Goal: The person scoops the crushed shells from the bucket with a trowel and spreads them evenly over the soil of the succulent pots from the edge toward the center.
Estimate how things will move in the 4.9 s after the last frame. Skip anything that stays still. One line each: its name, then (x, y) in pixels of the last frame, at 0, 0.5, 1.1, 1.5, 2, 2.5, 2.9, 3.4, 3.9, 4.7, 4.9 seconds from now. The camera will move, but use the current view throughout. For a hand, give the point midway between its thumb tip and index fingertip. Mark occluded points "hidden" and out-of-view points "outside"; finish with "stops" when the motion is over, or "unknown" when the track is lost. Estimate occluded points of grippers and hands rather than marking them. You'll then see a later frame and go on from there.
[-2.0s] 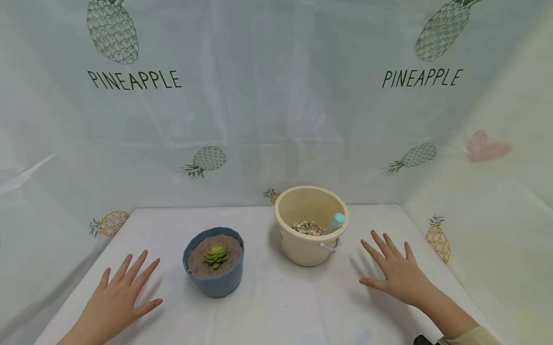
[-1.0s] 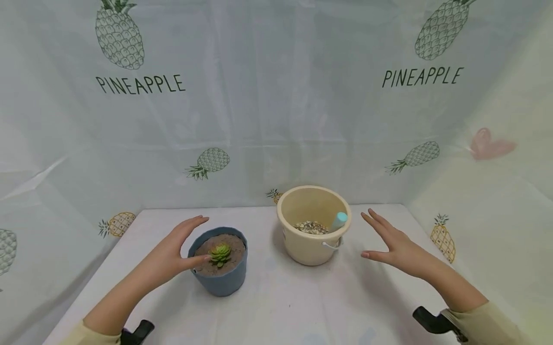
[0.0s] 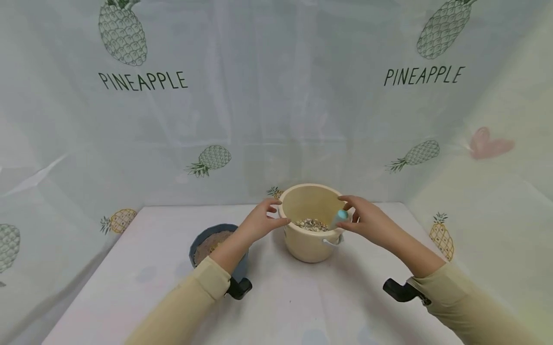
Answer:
light blue trowel: (338, 220) (339, 219) (336, 218) (334, 219) (324, 221) (320, 222) (320, 222) (319, 221) (320, 220) (324, 218) (323, 217)
right hand: (341, 213) (337, 215) (339, 212) (338, 214) (332, 219) (331, 218) (328, 217) (329, 216) (331, 215) (342, 211) (345, 209)

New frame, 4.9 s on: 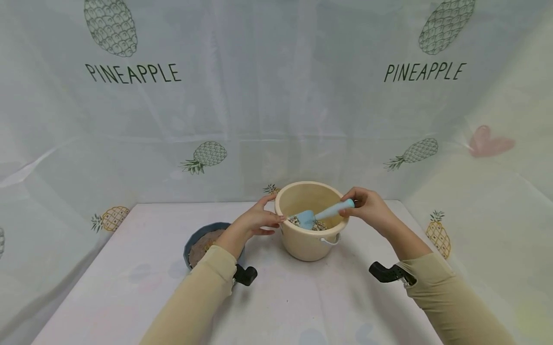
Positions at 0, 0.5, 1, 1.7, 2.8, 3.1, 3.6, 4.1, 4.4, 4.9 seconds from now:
light blue trowel: (321, 216) (321, 216) (321, 214) (324, 209) (273, 214) (254, 224) (229, 235) (223, 233) stops
left hand: (282, 207) (282, 207) (276, 205) (233, 199) (187, 238) (189, 246) stops
right hand: (343, 208) (345, 210) (348, 210) (354, 204) (304, 206) (286, 213) (255, 222) (243, 221) (240, 221) (238, 225)

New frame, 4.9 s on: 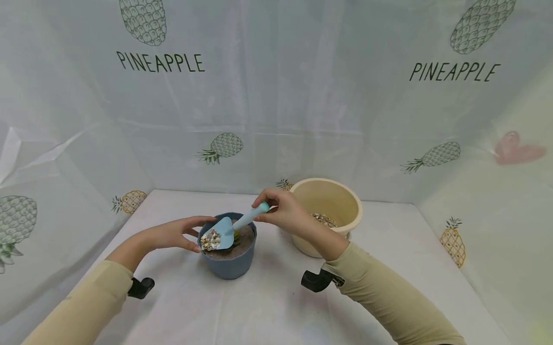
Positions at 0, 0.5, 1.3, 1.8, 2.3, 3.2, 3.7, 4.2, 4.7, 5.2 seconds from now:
light blue trowel: (236, 225) (240, 229) (244, 228) (241, 225) (244, 222) (247, 222) (263, 214) (297, 200) (333, 189) (341, 195)
left hand: (206, 237) (208, 238) (209, 238) (211, 236) (212, 237) (212, 239) (216, 229) (249, 217) (283, 219) (295, 210)
right hand: (254, 216) (258, 220) (263, 217) (260, 215) (263, 212) (267, 214) (287, 209) (327, 194) (366, 186) (368, 192)

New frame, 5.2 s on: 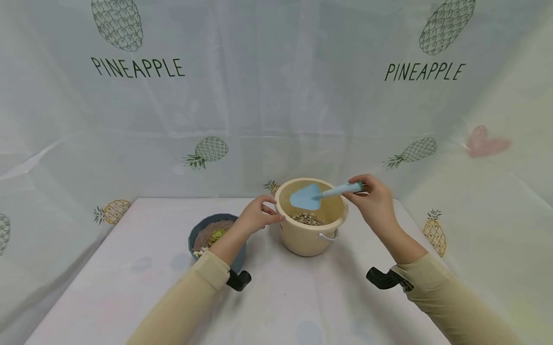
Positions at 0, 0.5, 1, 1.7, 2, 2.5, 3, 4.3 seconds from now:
light blue trowel: (325, 194) (324, 203) (317, 210) (314, 218) (314, 217) (317, 214) (318, 211) (324, 203)
left hand: (281, 211) (284, 209) (284, 210) (283, 210) (283, 210) (284, 210) (282, 210) (251, 209)
right hand: (350, 189) (338, 198) (330, 210) (329, 215) (329, 210) (336, 203) (341, 199) (354, 193)

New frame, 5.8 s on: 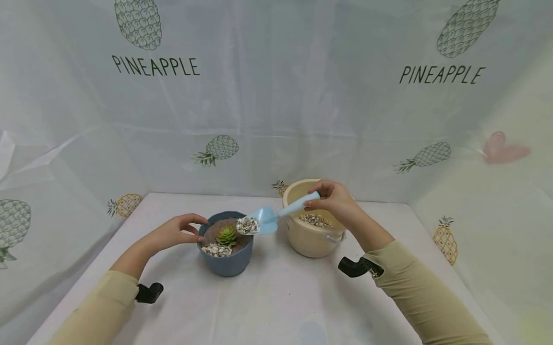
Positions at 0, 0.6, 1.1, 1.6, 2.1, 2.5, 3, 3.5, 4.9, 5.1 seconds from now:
light blue trowel: (279, 214) (257, 221) (243, 225) (242, 223) (241, 224) (241, 223) (238, 223) (238, 222) hidden (241, 218)
right hand: (308, 201) (285, 206) (270, 208) (264, 208) (261, 209) (259, 209) stops

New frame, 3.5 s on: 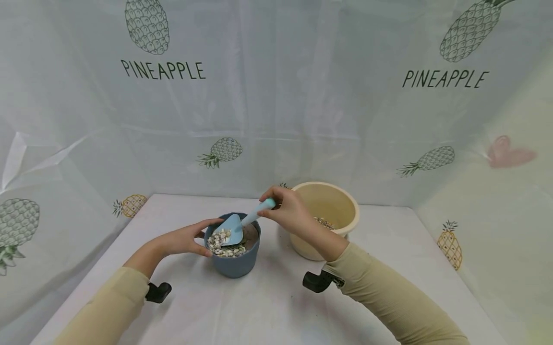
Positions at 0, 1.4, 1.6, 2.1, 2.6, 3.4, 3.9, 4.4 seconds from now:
light blue trowel: (242, 223) hidden (244, 219) (251, 217) (273, 211) (328, 194) (337, 204) (332, 211)
left hand: (216, 239) (216, 236) (216, 236) (218, 218) (241, 212) (290, 212) (296, 214) (296, 214)

